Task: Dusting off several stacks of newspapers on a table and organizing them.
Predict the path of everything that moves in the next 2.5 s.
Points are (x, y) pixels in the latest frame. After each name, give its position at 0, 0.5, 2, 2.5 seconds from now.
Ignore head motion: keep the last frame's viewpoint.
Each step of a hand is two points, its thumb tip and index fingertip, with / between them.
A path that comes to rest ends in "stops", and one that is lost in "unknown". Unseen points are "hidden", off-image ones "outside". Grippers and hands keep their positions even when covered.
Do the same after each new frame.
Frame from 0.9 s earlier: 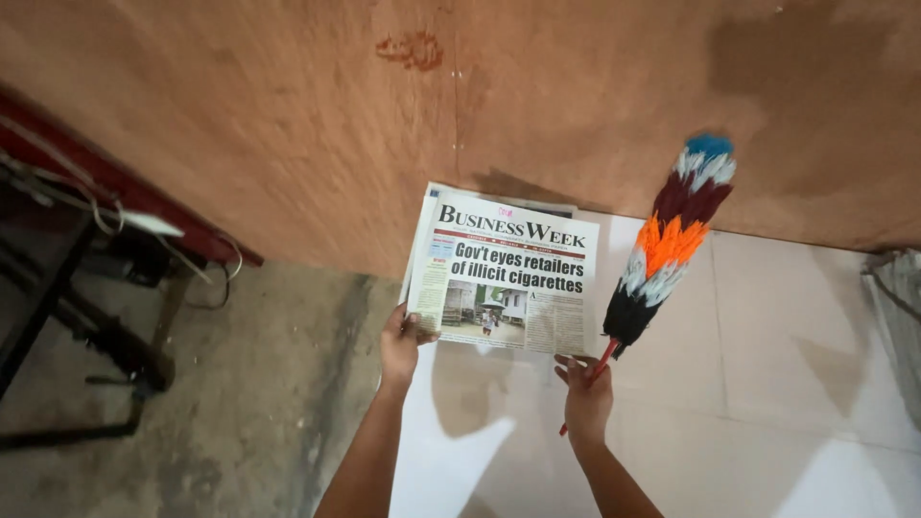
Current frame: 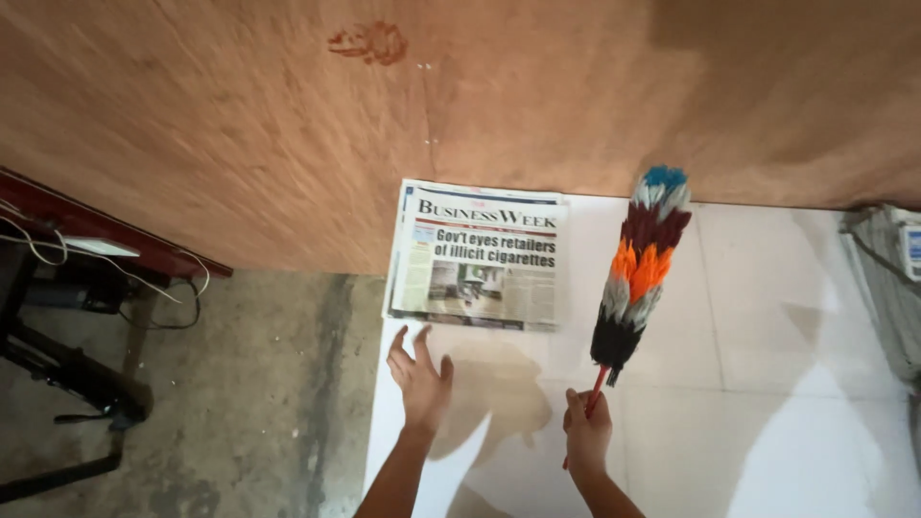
multicolored duster with red handle: (635, 288) (818, 328) outside outside
left hand: (446, 361)/(427, 327) (586, 414)/(581, 381) outside outside
right hand: (574, 391)/(575, 403) (743, 454)/(744, 463) outside outside

